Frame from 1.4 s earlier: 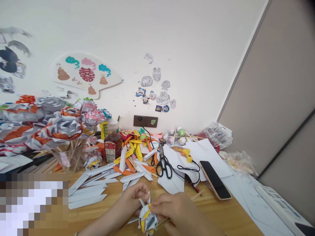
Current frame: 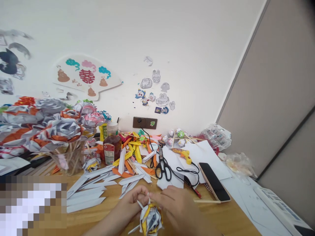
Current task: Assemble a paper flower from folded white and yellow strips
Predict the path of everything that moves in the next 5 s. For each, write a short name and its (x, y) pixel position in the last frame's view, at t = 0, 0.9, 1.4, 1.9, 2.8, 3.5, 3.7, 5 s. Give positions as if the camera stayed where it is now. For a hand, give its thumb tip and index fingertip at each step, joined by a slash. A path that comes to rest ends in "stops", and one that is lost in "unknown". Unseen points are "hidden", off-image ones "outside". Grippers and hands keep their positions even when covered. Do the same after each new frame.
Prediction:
white and yellow paper flower: (151, 220) (151, 224) (151, 224) (150, 224) (148, 216) (146, 206) (143, 197) (154, 192)
thin wooden stick: (196, 201) (194, 200) (194, 201) (196, 204) hidden (184, 197) (189, 195) (185, 192)
left hand: (152, 196)/(147, 199) (152, 199)/(147, 203) (153, 199)/(147, 203) (153, 199)/(147, 202) (148, 194)/(145, 197) (145, 186)/(144, 191) (142, 183)/(141, 186) (147, 186)/(145, 202)
right hand: (157, 202)/(150, 202) (153, 210)/(156, 214) (157, 209)/(156, 214) (159, 209)/(157, 213) (156, 216)/(146, 204) (164, 188)/(160, 186) (164, 188)/(163, 176) (169, 189)/(166, 195)

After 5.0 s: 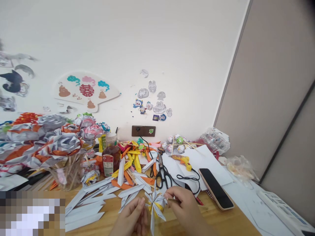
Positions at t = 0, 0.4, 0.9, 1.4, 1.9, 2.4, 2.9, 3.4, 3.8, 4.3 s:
white and yellow paper flower: (155, 203) (154, 201) (152, 204) (151, 220) (152, 217) (152, 217) (152, 217) (152, 229) outside outside
thin wooden stick: (186, 201) (186, 202) (187, 201) (182, 207) (182, 211) (179, 215) (179, 217) (180, 214) (181, 219) (180, 219)
left hand: (147, 197)/(146, 215) (146, 199)/(141, 214) (147, 205)/(153, 215) (143, 199)/(149, 202) (148, 209)/(151, 204) (150, 210)/(154, 204) (150, 210)/(152, 206) (158, 214)/(147, 217) outside/(149, 235) outside
right hand: (170, 199)/(167, 205) (170, 197)/(168, 205) (171, 198)/(161, 201) (160, 206)/(155, 211) (157, 216)/(151, 204) (157, 213)/(151, 209) (157, 214)/(154, 209) (158, 220)/(157, 219) outside/(155, 230) (159, 232)/(155, 233)

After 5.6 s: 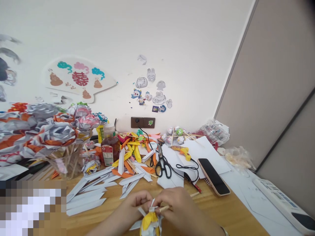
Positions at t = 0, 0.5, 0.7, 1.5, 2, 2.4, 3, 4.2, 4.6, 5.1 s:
white and yellow paper flower: (151, 224) (152, 224) (151, 224) (151, 224) (148, 214) (149, 213) (150, 216) (150, 219) stops
thin wooden stick: (178, 202) (179, 201) (178, 201) (178, 202) (181, 205) (173, 209) (185, 202) (193, 197) (195, 198) (197, 202)
left hand: (157, 202)/(151, 209) (157, 197)/(149, 208) (158, 197)/(149, 208) (159, 196)/(149, 208) (150, 187)/(145, 200) (150, 187)/(145, 201) (152, 190)/(147, 204) (153, 192)/(147, 205) stops
right hand: (155, 212)/(149, 209) (160, 208)/(152, 209) (156, 203)/(150, 210) (156, 204)/(151, 211) (161, 204)/(148, 194) (163, 204)/(148, 201) (163, 198)/(159, 200) (157, 206)/(158, 212) (160, 206)/(156, 207) (160, 206)/(159, 212)

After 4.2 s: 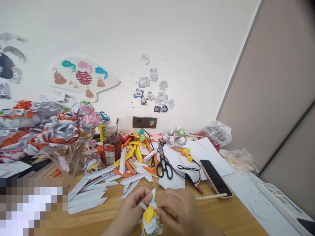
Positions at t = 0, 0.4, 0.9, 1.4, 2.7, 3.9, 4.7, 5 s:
white and yellow paper flower: (152, 220) (152, 220) (153, 222) (154, 220) (151, 219) (155, 224) (156, 198) (156, 203)
thin wooden stick: (196, 199) (198, 200) (199, 204) (197, 206) (186, 203) (183, 205) (182, 191) (182, 188)
left hand: (155, 192)/(149, 205) (156, 192)/(150, 204) (156, 193)/(150, 206) (157, 193)/(151, 207) (156, 190)/(150, 204) (161, 199)/(156, 213) (152, 190)/(149, 192) (149, 196)/(144, 196)
right hand: (159, 207)/(160, 212) (162, 207)/(157, 208) (162, 207)/(160, 213) (160, 205)/(161, 206) (162, 210)/(156, 206) (158, 216)/(160, 218) (167, 186)/(167, 190) (166, 185)/(162, 186)

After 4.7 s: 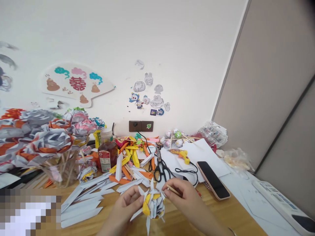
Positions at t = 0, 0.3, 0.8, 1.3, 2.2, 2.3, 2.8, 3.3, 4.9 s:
white and yellow paper flower: (153, 205) (153, 210) (156, 215) (155, 219) (156, 207) (156, 206) (151, 195) (150, 189) (151, 204)
thin wooden stick: (180, 195) (179, 193) (178, 196) (180, 202) (183, 200) (183, 199) (189, 195) (188, 193) (182, 200)
left hand: (148, 197)/(146, 198) (145, 204)/(140, 203) (149, 211)/(142, 209) (149, 207)/(145, 209) (148, 207)/(153, 201) (148, 207)/(152, 201) (144, 189)/(141, 197) (144, 191)/(142, 196) (149, 214)/(149, 193)
right hand: (164, 192)/(164, 195) (163, 190)/(159, 191) (159, 199)/(158, 196) (160, 222)/(156, 209) (158, 202)/(156, 198) (158, 201)/(156, 196) (167, 187)/(164, 186) (163, 189)/(161, 181) (158, 216)/(150, 192)

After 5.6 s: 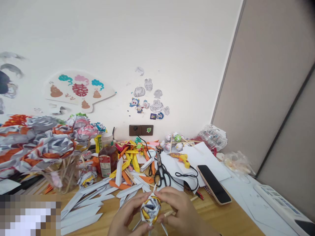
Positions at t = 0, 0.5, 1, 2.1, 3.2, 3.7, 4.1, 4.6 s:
thin wooden stick: (181, 205) (181, 206) (181, 206) (195, 218) (198, 216) (198, 223) (197, 218) (197, 213)
right hand: (156, 223)/(149, 195) (156, 222)/(149, 196) (156, 222)/(151, 194) (162, 205)/(154, 204) (161, 206)/(153, 203) (159, 207)/(152, 203) (164, 204)/(154, 199) (162, 208)/(153, 201)

